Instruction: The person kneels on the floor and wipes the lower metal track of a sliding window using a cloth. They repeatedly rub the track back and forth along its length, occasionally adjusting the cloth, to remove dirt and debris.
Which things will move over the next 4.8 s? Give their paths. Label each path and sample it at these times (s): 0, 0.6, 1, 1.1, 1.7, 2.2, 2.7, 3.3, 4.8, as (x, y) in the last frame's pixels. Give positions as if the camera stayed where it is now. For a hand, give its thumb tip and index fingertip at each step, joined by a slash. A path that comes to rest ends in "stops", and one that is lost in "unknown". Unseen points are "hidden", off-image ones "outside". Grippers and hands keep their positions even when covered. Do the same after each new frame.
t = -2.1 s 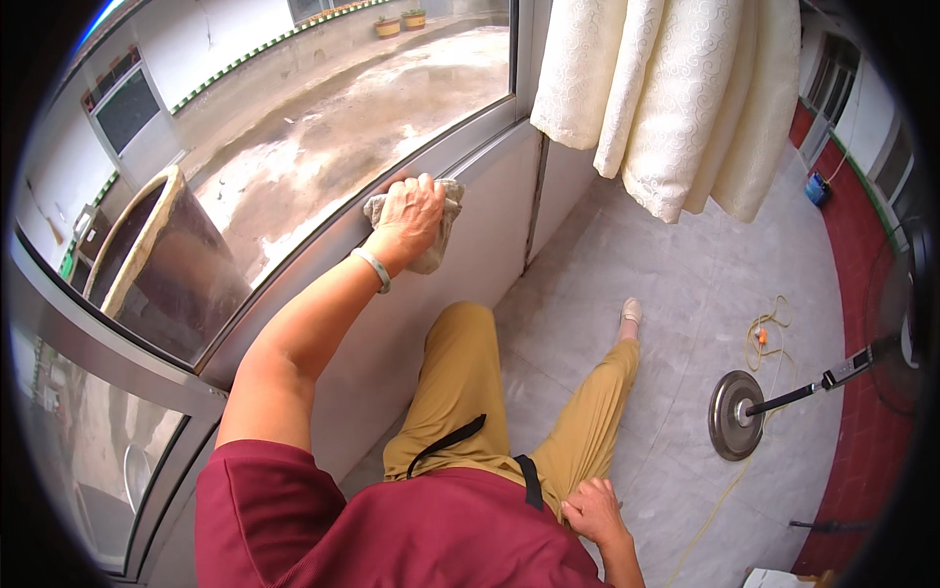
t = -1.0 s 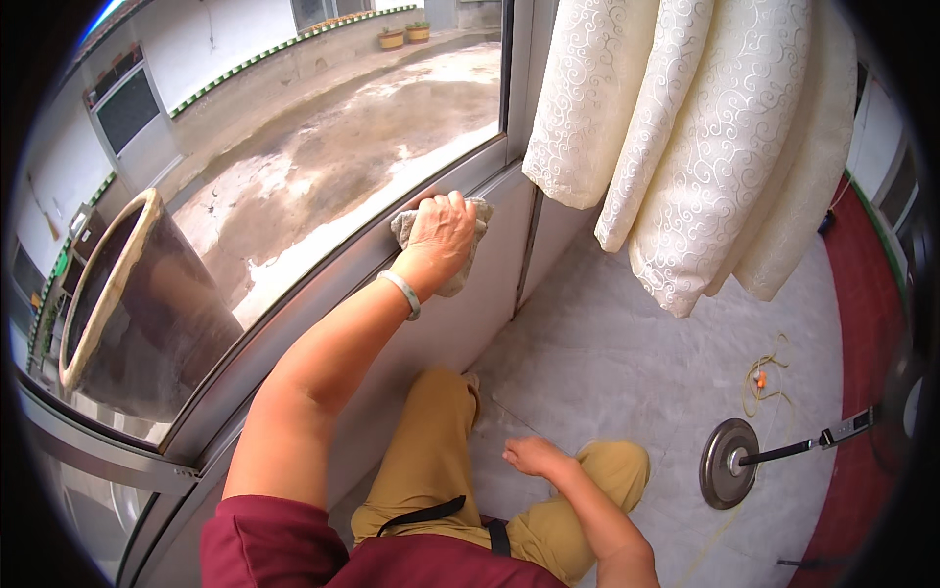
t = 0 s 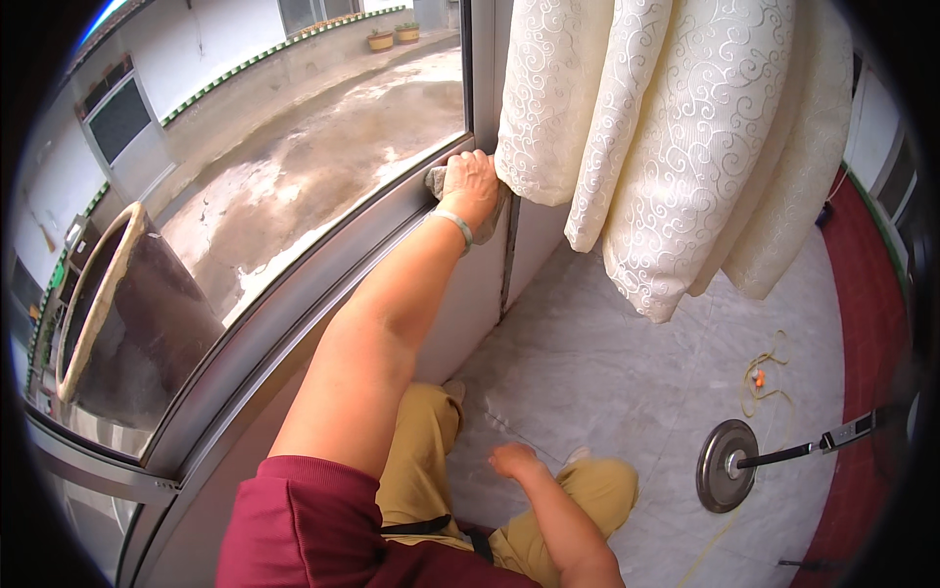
gray-beige cleaning cloth: (458, 193) (382, 277) (280, 386) (250, 421) (221, 464) (259, 412) (335, 330) (407, 257) (417, 233)
left hand: (487, 177)/(483, 170) (381, 264)/(377, 259) (274, 382)/(265, 378) (244, 418)/(233, 416) (207, 463)/(203, 459) (249, 410)/(240, 400) (328, 321)/(322, 312) (402, 243)/(399, 237) (426, 237)/(422, 231)
right hand: (490, 462)/(497, 459) (505, 460)/(512, 456) (510, 460)/(516, 455) (512, 460)/(519, 455) (505, 468)/(511, 464) (488, 470)/(493, 465) (481, 477)/(489, 470) (477, 488)/(484, 481) (512, 472)/(517, 465)

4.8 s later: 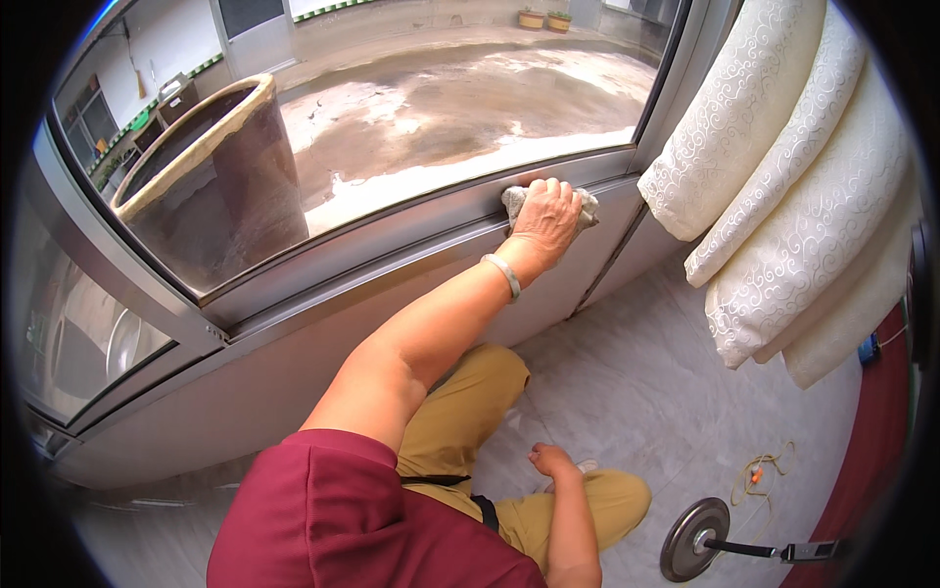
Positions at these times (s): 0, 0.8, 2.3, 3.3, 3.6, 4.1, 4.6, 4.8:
gray-beige cleaning cloth: (558, 206) (281, 337) (539, 227) (598, 170) (588, 178) (545, 223) (351, 307) (288, 339)
left hand: (565, 213)/(563, 206) (266, 337)/(268, 326) (539, 213)/(537, 201) (638, 187)/(634, 177) (621, 183)/(616, 176) (538, 217)/(537, 211) (339, 302)/(337, 297) (277, 332)/(275, 327)
right hand: (528, 453)/(533, 449) (528, 450)/(533, 446) (508, 449)/(516, 447) (491, 461)/(498, 459) (520, 446)/(526, 445) (522, 447)/(528, 444) (530, 455)/(536, 450) (531, 454)/(537, 450)

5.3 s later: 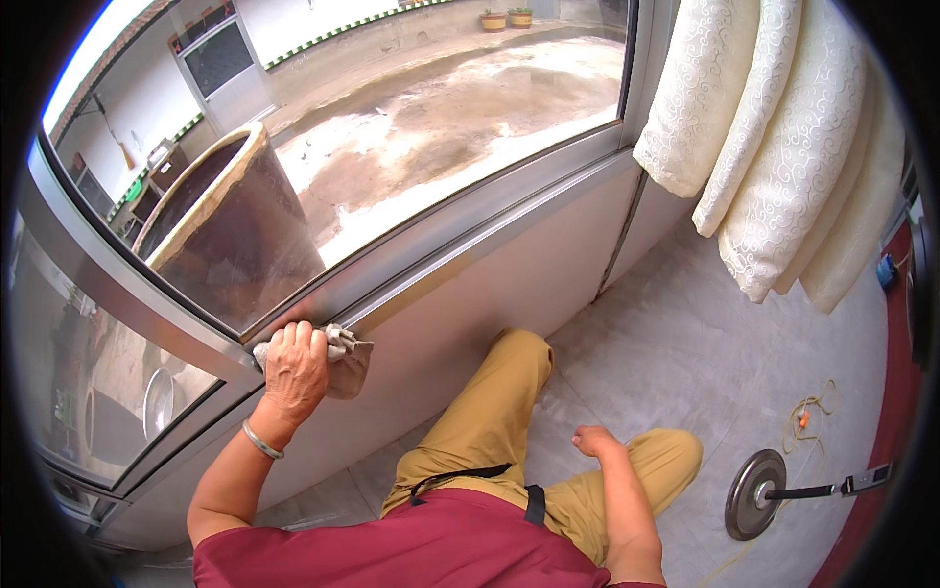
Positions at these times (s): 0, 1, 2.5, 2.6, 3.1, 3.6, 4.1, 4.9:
gray-beige cleaning cloth: (338, 359) (549, 223) (605, 184) (593, 190) (418, 300) (330, 362) (340, 350) (475, 265)
left hand: (323, 351)/(318, 347) (549, 214)/(546, 196) (603, 172)/(602, 167) (585, 183)/(584, 178) (397, 309)/(395, 286) (312, 365)/(312, 344) (336, 347)/(325, 334) (472, 255)/(469, 245)
right hand: (572, 439)/(577, 435) (552, 438)/(557, 433) (551, 433)/(557, 429) (549, 434)/(554, 430) (553, 428)/(556, 420) (576, 439)/(580, 433) (569, 436)/(574, 430) (551, 435)/(557, 429)

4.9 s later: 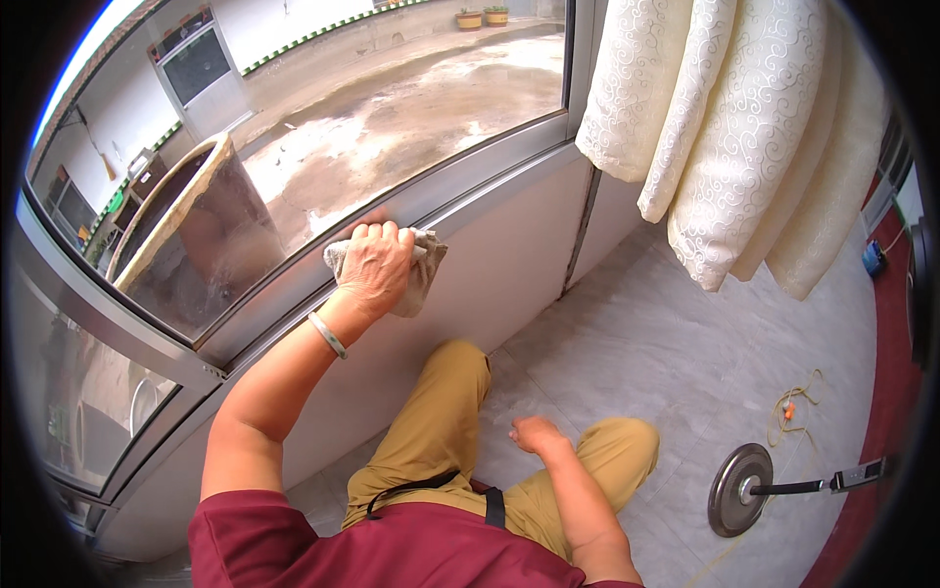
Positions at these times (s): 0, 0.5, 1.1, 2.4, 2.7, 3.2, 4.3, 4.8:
gray-beige cleaning cloth: (411, 266) (514, 199) (547, 147) (308, 324) (273, 369) (305, 341) (496, 212) (542, 180)
left hand: (408, 256)/(404, 246) (511, 186)/(509, 180) (586, 149)/(579, 146) (295, 332)/(289, 318) (260, 377)/(255, 354) (295, 335)/(290, 333) (485, 201)/(483, 195) (538, 165)/(533, 158)
right hand: (513, 435)/(519, 428) (515, 436)/(523, 430) (493, 452)/(499, 446) (525, 431)/(531, 424) (523, 433)/(528, 427) (506, 433)/(510, 425) (465, 433)/(471, 426) (467, 454)/(465, 453)

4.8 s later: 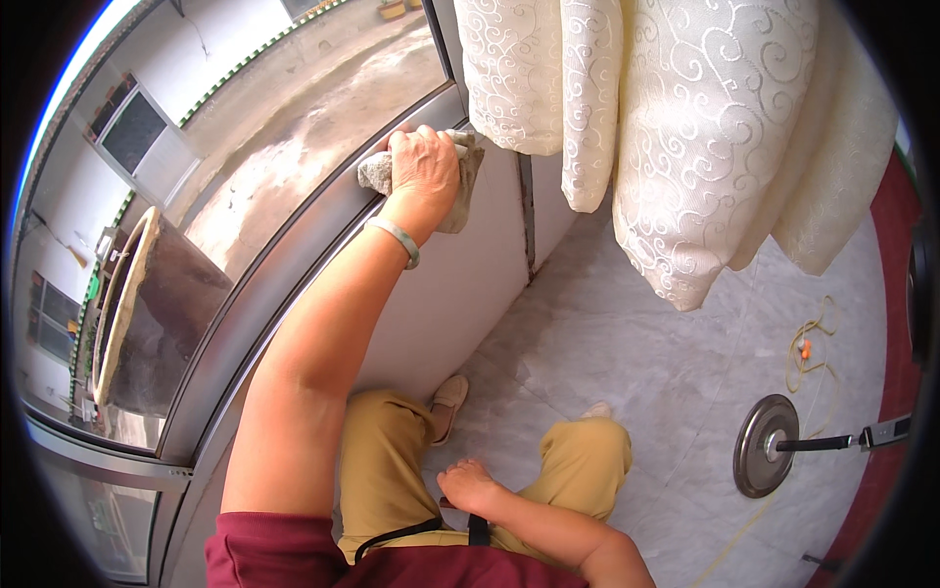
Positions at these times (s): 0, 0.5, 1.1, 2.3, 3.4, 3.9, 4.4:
gray-beige cleaning cloth: (448, 176) (439, 133) (449, 165) (224, 452) (338, 276) (373, 176) (491, 88)
left hand: (438, 160)/(432, 153) (499, 131)/(490, 114) (443, 160)/(442, 156) (219, 459)/(206, 447) (122, 485)/(94, 500) (127, 456)/(99, 484) (133, 475)/(111, 485)
right hand: (451, 488)/(450, 484) (447, 496)/(449, 491) (465, 455)/(471, 448) (506, 452)/(513, 442) (350, 271)/(360, 240) (378, 204)/(375, 183) (484, 105)/(498, 88)

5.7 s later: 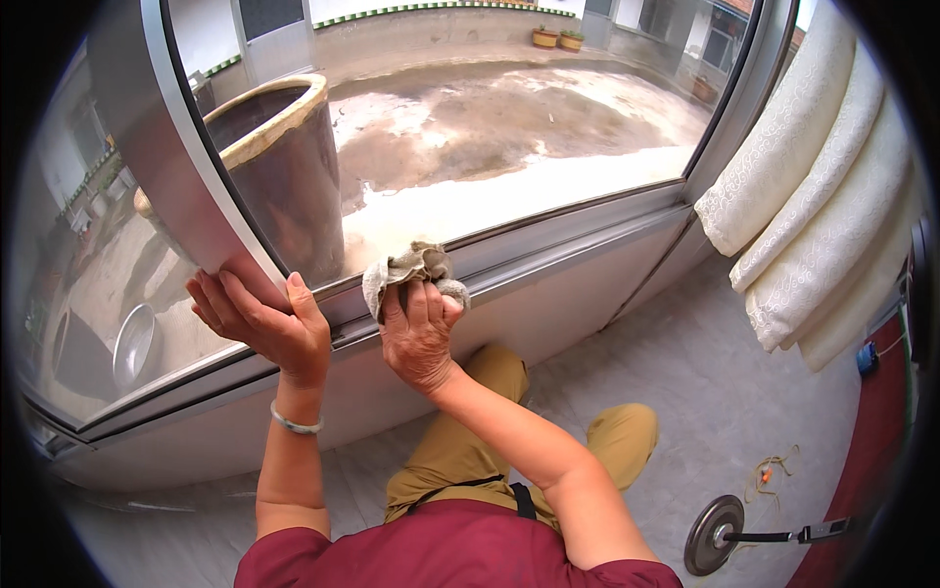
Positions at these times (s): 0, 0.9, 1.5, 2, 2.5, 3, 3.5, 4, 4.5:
gray-beige cleaning cloth: (411, 275) (490, 241) (599, 210) (673, 186) (681, 186) (630, 206) (550, 229) (477, 254) (429, 272)
left hand: (289, 274)/(222, 265) (280, 285)/(214, 297) (259, 302)/(224, 308) (255, 302)/(225, 305) (266, 309)/(232, 313) (382, 336)/(374, 312) (452, 302)/(437, 259) (426, 312)/(412, 269) (312, 343)/(273, 339)
right hand: (388, 315)/(393, 276) (488, 271)/(478, 262) (589, 231)/(598, 207) (669, 193)/(671, 186) (670, 191)/(674, 187) (620, 213)/(627, 205) (532, 249)/(543, 232) (466, 283)/(468, 257) (428, 302)/(412, 283)

